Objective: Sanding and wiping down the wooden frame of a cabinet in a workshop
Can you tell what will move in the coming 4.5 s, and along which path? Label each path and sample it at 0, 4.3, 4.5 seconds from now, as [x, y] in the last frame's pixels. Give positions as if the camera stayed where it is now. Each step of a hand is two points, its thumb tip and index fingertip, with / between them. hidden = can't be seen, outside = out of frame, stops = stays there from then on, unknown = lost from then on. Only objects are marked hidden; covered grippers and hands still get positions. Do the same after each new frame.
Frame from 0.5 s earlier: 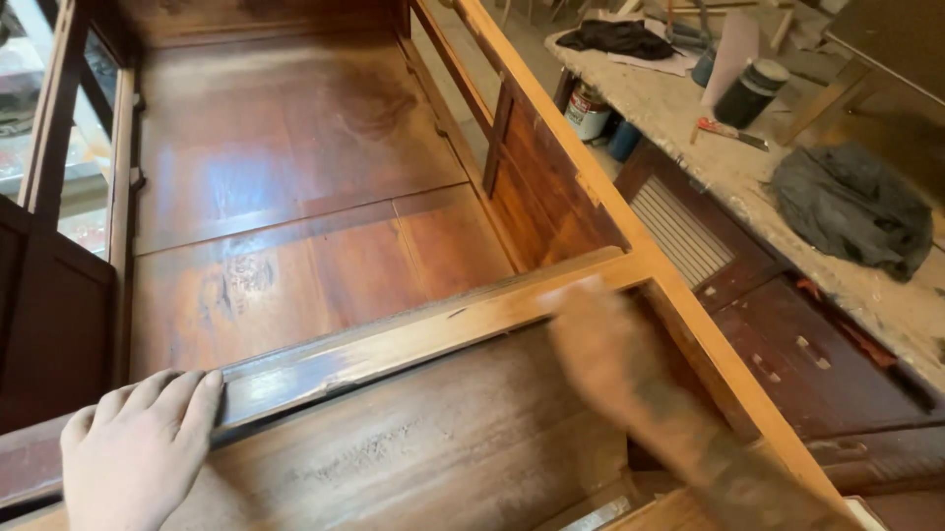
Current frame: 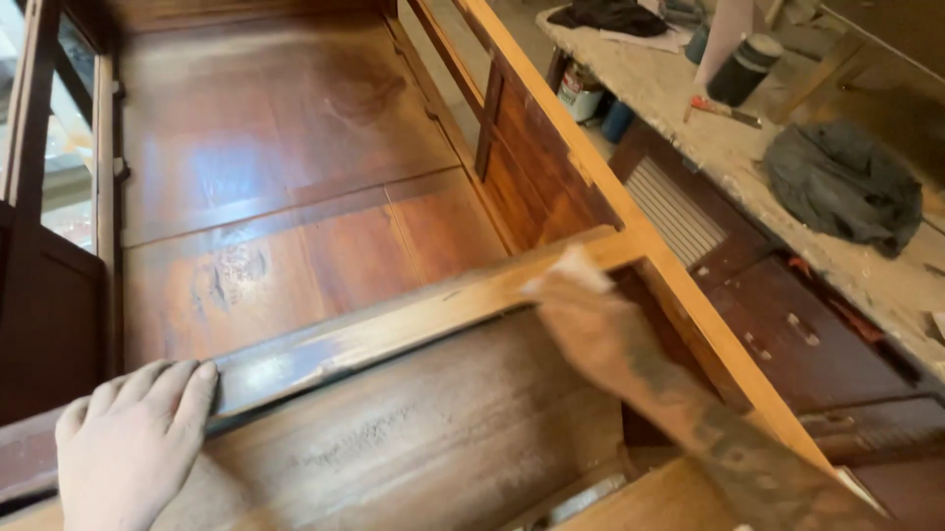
folded white sandpaper: [570, 273] [648, 229] [377, 318]
left hand: [208, 387]/[207, 380] [216, 368]/[213, 383] [217, 366]/[210, 389]
right hand: [550, 301]/[553, 289] [605, 254]/[585, 245] [396, 327]/[402, 340]

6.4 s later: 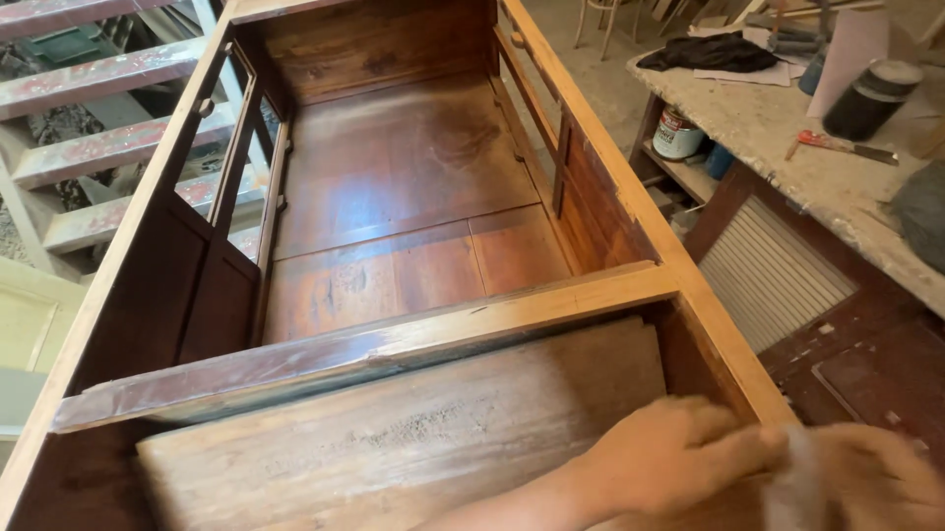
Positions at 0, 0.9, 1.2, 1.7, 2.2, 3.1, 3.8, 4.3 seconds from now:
folded white sandpaper: [794, 479] [605, 319] [615, 320] [602, 304] [587, 292] [588, 285] [545, 304] [516, 316]
left hand: [768, 429]/[740, 455] [421, 303]/[408, 325] [422, 304]/[410, 328] stops
right hand: [818, 435]/[800, 456] [577, 337]/[584, 327] [587, 322]/[596, 337] [577, 313]/[585, 311] [579, 305]/[589, 301] [576, 306]/[597, 316] [526, 337]/[532, 332] [532, 336]/[514, 321]

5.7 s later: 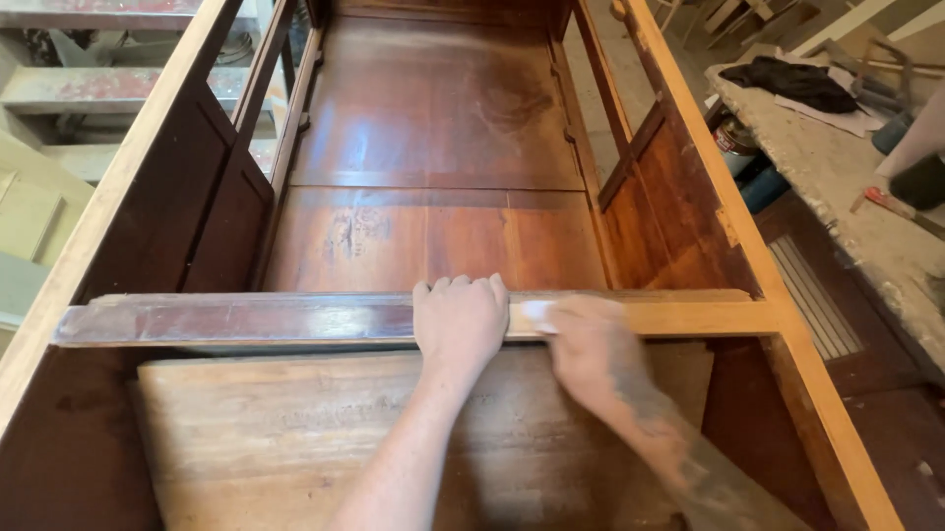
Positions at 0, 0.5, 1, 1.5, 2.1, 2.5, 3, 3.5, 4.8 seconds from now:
folded white sandpaper: [539, 314] [544, 324] [649, 305] [769, 341] [597, 286] [575, 289] [539, 296] [593, 287] [561, 296]
left hand: [498, 283]/[484, 304] [498, 277]/[480, 306] [491, 276]/[474, 305] [668, 363]/[657, 339] [405, 278]/[391, 302] [393, 279]/[390, 303] stops
right hand: [564, 330]/[549, 320] [563, 333]/[547, 323] [659, 322]/[644, 309] [783, 354]/[752, 314] [584, 312]/[585, 302] [562, 312]/[562, 298] [531, 302]/[532, 296] [578, 310]/[580, 300] [553, 308]/[555, 297]

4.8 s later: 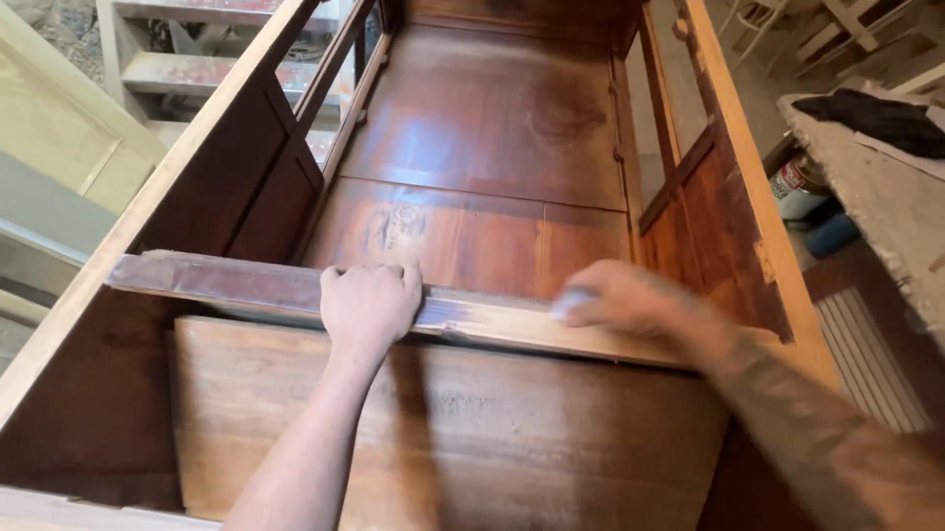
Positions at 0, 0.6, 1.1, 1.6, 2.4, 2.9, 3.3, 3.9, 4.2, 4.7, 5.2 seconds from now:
folded white sandpaper: [571, 304] [532, 290] [550, 296] outside [532, 309] [256, 258] [335, 276] [456, 303] [518, 317] [514, 323] [501, 326]
left hand: [406, 261]/[400, 290] [411, 266]/[404, 294] [406, 258]/[397, 288] [667, 340]/[653, 307] [539, 339]/[549, 293] [267, 271]/[284, 247] [344, 295]/[358, 278] [296, 272]/[301, 245] [509, 330]/[522, 304] [503, 331]/[520, 308] [498, 340]/[512, 315]
right hand: [561, 315]/[566, 304] [535, 316]/[537, 307] [544, 313]/[550, 299] outside [622, 292]/[635, 301] [633, 282]/[642, 321] [634, 284]/[639, 333] [618, 287]/[627, 329] [620, 289]/[633, 326] [622, 293]/[637, 348] [628, 291]/[641, 329]

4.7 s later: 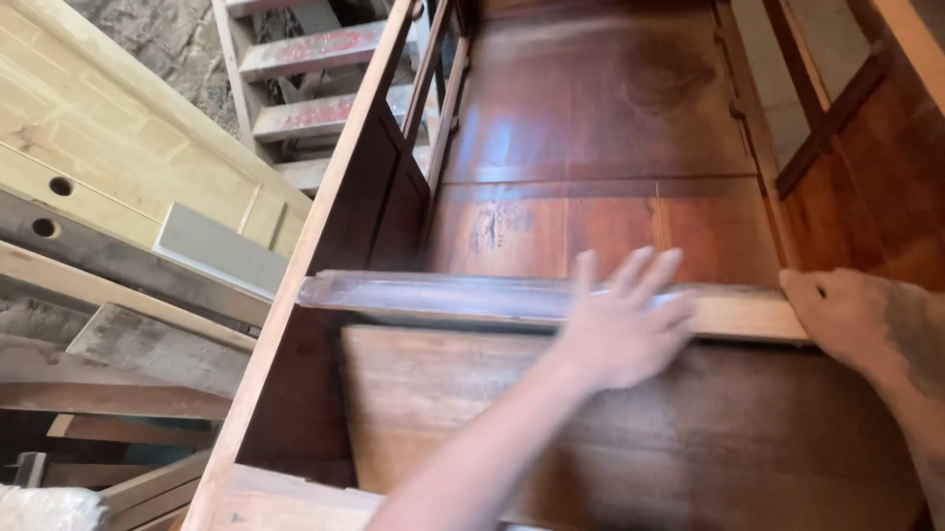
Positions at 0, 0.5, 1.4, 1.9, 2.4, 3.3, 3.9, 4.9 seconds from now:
folded white sandpaper: [661, 305] [648, 308] [647, 296] [643, 303] [694, 312] [519, 283] [651, 286] [583, 294]
left hand: [653, 314]/[664, 290] [649, 323]/[658, 297] [637, 313]/[639, 289] [647, 326]/[658, 291] [706, 347]/[710, 313] [558, 293]/[562, 264] [664, 304]/[674, 279] [608, 315]/[625, 285]
right hand: [788, 263]/[815, 323] [794, 261]/[812, 303] [787, 261]/[803, 312] [779, 261]/[800, 297] [785, 257]/[807, 328] [791, 255]/[825, 308] [792, 260]/[806, 310] [799, 267]/[837, 306]

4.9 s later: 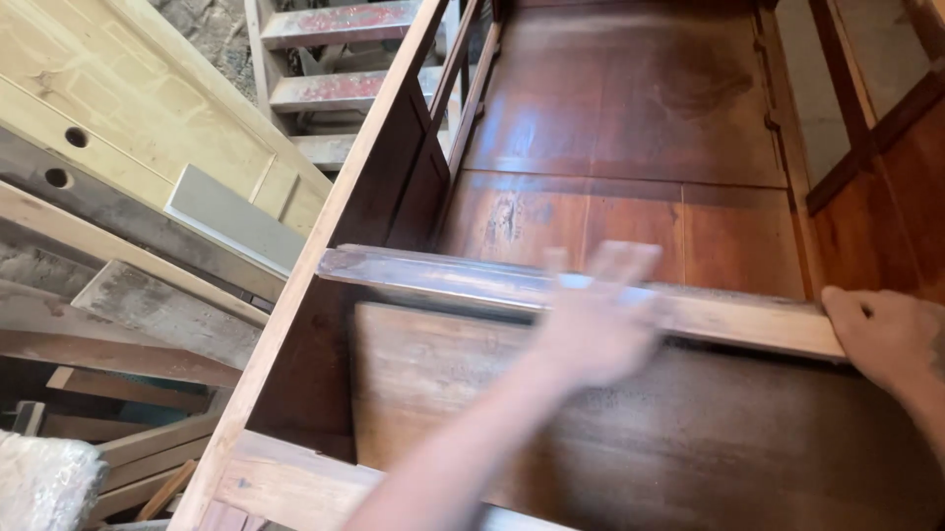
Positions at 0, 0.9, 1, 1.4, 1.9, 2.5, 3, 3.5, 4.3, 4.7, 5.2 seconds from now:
folded white sandpaper: [608, 291] [692, 291] [584, 266] [667, 283] [639, 288] [475, 258] [463, 254] [427, 261] [618, 259] [456, 252] [461, 252]
left hand: [634, 314]/[651, 285] [723, 313]/[726, 299] [607, 299]/[613, 288] [697, 312]/[705, 292] [661, 314]/[680, 285] [522, 291]/[546, 257] [510, 282]/[536, 245] [490, 266]/[499, 241] [675, 288]/[682, 263] [517, 265]/[523, 254] [525, 268]/[523, 260]
right hand: [830, 281]/[865, 324] [826, 270]/[839, 328] [828, 273]/[852, 317] [822, 272]/[829, 307] [826, 270]/[836, 311] [832, 280]/[839, 335] [835, 277]/[838, 330] [838, 284]/[847, 341] [847, 293]/[858, 334] [850, 292]/[844, 338] [847, 290]/[846, 336]

